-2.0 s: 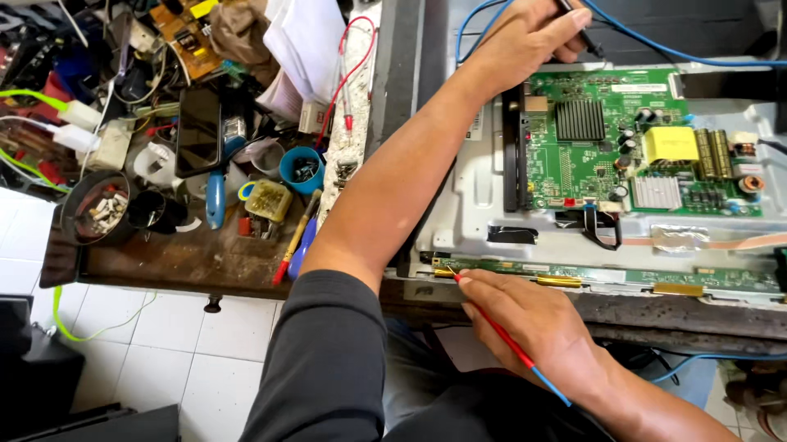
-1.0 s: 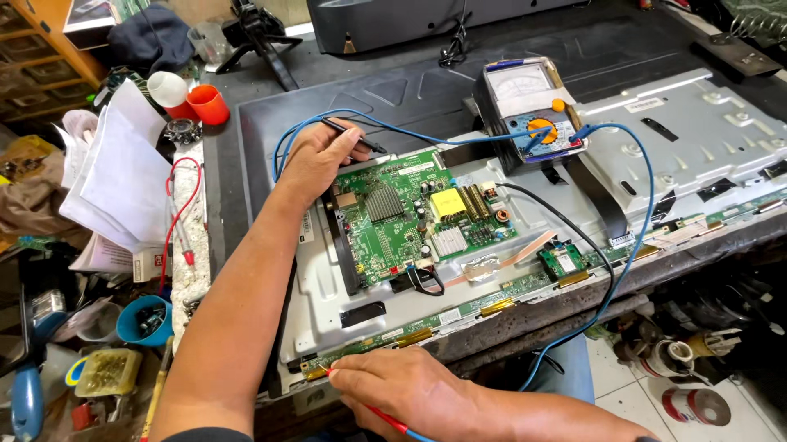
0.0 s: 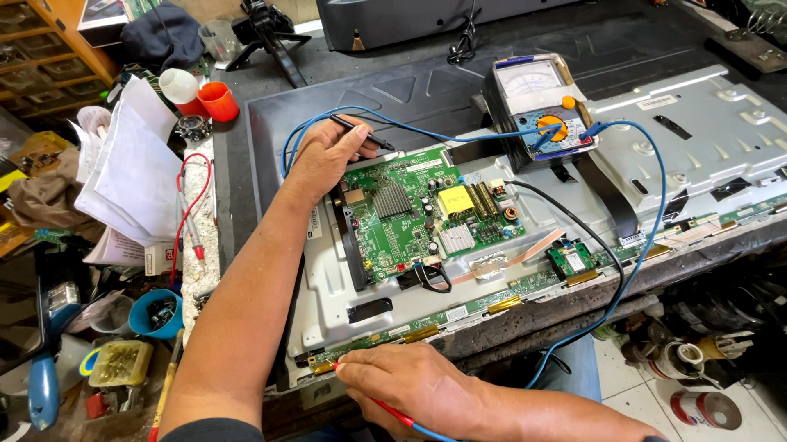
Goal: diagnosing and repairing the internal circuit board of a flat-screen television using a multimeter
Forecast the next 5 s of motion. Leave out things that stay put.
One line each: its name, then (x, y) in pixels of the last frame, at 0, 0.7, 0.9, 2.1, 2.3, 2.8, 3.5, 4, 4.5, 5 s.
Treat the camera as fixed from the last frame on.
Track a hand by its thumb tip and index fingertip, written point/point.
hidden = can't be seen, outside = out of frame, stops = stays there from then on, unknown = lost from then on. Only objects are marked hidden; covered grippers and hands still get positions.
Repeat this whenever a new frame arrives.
red multimeter probe: (381, 404) (383, 400) (377, 402) (395, 397) (397, 397) (392, 400) (394, 396) stops
right hand: (352, 388)/(336, 372) (354, 385)/(340, 373) (349, 398)/(336, 379) (366, 395)/(357, 374) (367, 394)/(357, 372) (360, 388)/(354, 378) (365, 383)/(361, 374) stops

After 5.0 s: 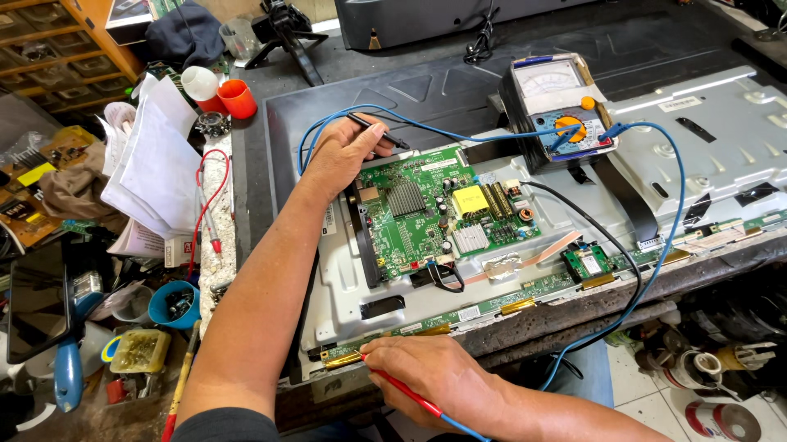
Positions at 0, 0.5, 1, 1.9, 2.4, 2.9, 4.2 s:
red multimeter probe: (403, 387) (402, 386) (405, 385) (404, 388) (403, 388) (404, 388) (585, 351)
right hand: (372, 377)/(369, 365) (372, 373)/(369, 364) (374, 374)/(370, 363) (372, 378)/(368, 364) (372, 378)/(367, 364) (371, 377)/(367, 364) (544, 339)/(539, 325)

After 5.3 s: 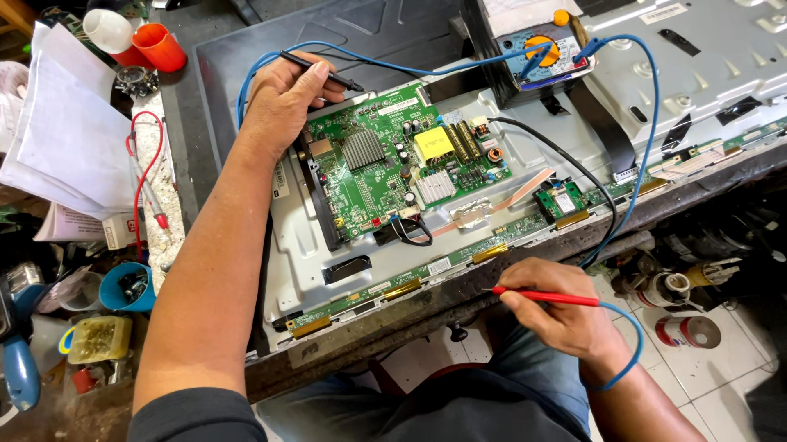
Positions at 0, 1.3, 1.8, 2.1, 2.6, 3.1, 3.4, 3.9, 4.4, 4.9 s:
red multimeter probe: (547, 296) (505, 309) (508, 313) (519, 319) (476, 300) (472, 295) stops
right hand: (506, 297)/(503, 287) (479, 317)/(478, 313) (477, 321)/(477, 313) (478, 319)/(471, 300) (437, 301)/(429, 281) (432, 298)/(428, 280) stops

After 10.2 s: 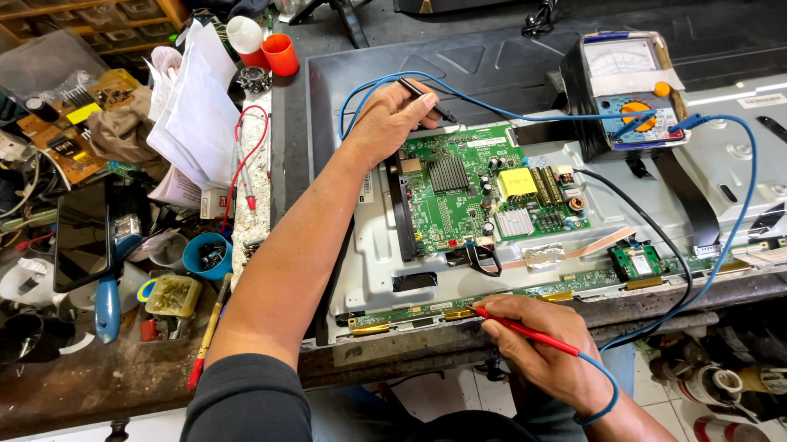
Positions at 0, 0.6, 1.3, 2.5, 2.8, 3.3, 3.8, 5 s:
red multimeter probe: (526, 331) (528, 331) (526, 365) (570, 331) (572, 330) (558, 339) (559, 346) (561, 339)
left hand: (431, 97)/(436, 102) (432, 98)/(436, 103) (433, 96)/(438, 101) (436, 94)/(443, 102) (433, 89)/(441, 101) (433, 93)/(438, 103) (413, 72)/(440, 100) (416, 73)/(441, 102)
right hand: (488, 329)/(483, 309) (490, 329)/(484, 308) (483, 367)/(480, 348) (534, 338)/(530, 340) (535, 338)/(531, 344) (527, 345)/(522, 352) (525, 353)/(521, 357) (527, 346)/(522, 344)

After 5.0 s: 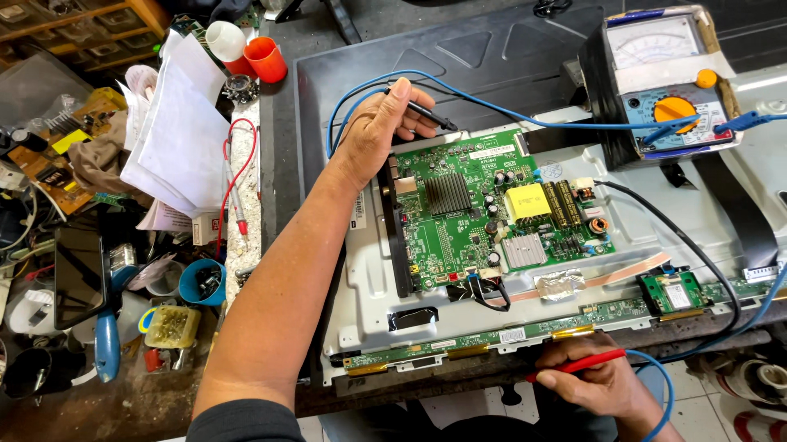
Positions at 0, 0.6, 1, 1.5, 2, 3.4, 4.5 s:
red multimeter probe: (580, 365) (581, 365) (578, 364) (583, 368) (580, 367) (574, 366) (578, 184)
TV panel with circuit boards: (646, 226) (645, 226) (653, 224) (665, 227) (645, 232) (648, 229) (645, 242)
left hand: (402, 83)/(435, 109) (408, 85)/(437, 112) (412, 89)/(437, 108) (412, 88)/(426, 131) (423, 98)/(435, 113) (426, 100)/(440, 113) (432, 105)/(438, 107)
right hand: (543, 373)/(537, 368) (541, 373)/(537, 370) (540, 375)/(531, 372) (543, 381)/(539, 376) (543, 375)/(538, 371) (535, 372)/(536, 374) (550, 198)/(546, 185)

